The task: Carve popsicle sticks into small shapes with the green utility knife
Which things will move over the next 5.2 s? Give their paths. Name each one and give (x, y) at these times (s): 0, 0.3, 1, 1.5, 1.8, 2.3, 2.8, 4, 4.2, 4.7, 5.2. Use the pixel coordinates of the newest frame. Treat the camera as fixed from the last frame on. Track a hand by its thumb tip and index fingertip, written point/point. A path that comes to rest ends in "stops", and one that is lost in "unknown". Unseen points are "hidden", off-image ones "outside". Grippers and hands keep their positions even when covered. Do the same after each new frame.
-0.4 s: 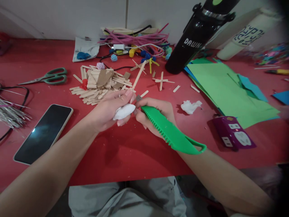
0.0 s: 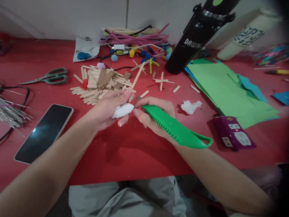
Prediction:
green utility knife: (174, 127) (174, 129) (172, 127) (170, 131) (167, 139) (167, 142) (171, 130) (165, 106) (164, 105) (160, 106) (175, 95)
wooden popsicle stick: (137, 77) (141, 80) (143, 85) (143, 84) (145, 86) (146, 93) (142, 87) (135, 92) (136, 96) (132, 101) (127, 98)
left hand: (138, 90)/(129, 104) (139, 93)/(130, 107) (138, 97)/(129, 110) (139, 97)/(129, 110) (140, 100)/(128, 113) (142, 105)/(128, 116) (139, 99)/(127, 110) (126, 98)/(123, 106) (127, 101)/(123, 109) (124, 101)/(120, 110) (119, 100)/(116, 107)
right hand: (134, 113)/(135, 111) (131, 119)/(135, 117) (130, 122)/(132, 118) (129, 120)/(132, 119) (130, 121)/(132, 122) (133, 121)/(133, 123) (133, 115)/(132, 116) (140, 97)/(145, 91) (140, 98)/(145, 91) (140, 95)/(144, 91) (147, 92)/(147, 92)

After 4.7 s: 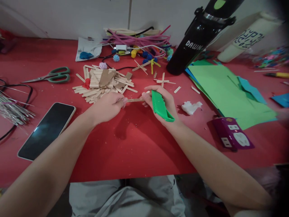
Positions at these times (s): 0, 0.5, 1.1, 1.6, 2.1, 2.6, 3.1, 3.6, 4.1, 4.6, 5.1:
green utility knife: (161, 106) (176, 95) (156, 104) (154, 105) (154, 106) (153, 111) (152, 107) (151, 109) (152, 116) (151, 115) (154, 108)
wooden popsicle stick: (134, 100) (129, 98) (127, 99) (126, 99) (126, 99) (128, 98) (126, 99) (126, 98) (127, 96) (128, 98) (127, 100)
left hand: (126, 100)/(121, 109) (120, 99)/(117, 107) (122, 99)/(119, 107) (121, 98)/(119, 106) (120, 99)/(119, 106) (119, 99)/(118, 107) (120, 99)/(118, 107) (120, 99)/(119, 107) (118, 98)/(118, 105) (119, 99)/(118, 106) (121, 100)/(119, 107)
right hand: (142, 94)/(145, 91) (149, 92)/(148, 92) (138, 101)/(138, 98) (137, 102)/(137, 99) (137, 102)/(136, 101) (136, 107)/(136, 106) (136, 104)/(135, 101) (135, 106)/(134, 102) (134, 111)/(135, 110) (131, 111)/(128, 106) (134, 102)/(132, 99)

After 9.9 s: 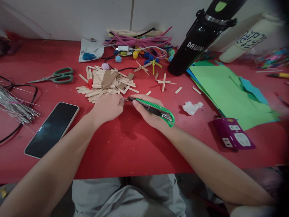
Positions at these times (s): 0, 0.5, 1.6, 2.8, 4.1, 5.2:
green utility knife: (153, 108) (153, 109) (153, 110) (153, 109) (158, 106) (158, 106)
wooden popsicle stick: (127, 99) (127, 99) (127, 100) (127, 100) (130, 102) (130, 105)
right hand: (134, 102)/(130, 99) (134, 102)/(130, 99) (134, 102)/(130, 100) (134, 103)/(130, 100) (136, 99)/(135, 95) (135, 100)/(134, 98)

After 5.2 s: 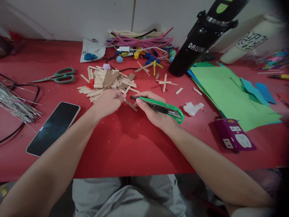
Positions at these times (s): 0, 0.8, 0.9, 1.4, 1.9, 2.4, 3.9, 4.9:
green utility knife: (158, 107) (157, 111) (158, 111) (157, 108) (155, 108) (156, 109) (164, 105) (158, 111)
right hand: (136, 100)/(135, 98) (135, 105)/(133, 104) (135, 105)/(133, 104) (133, 105)/(132, 104) (132, 104)/(131, 105) (133, 104)/(131, 104) (144, 94)/(140, 93) (135, 105)/(133, 104)

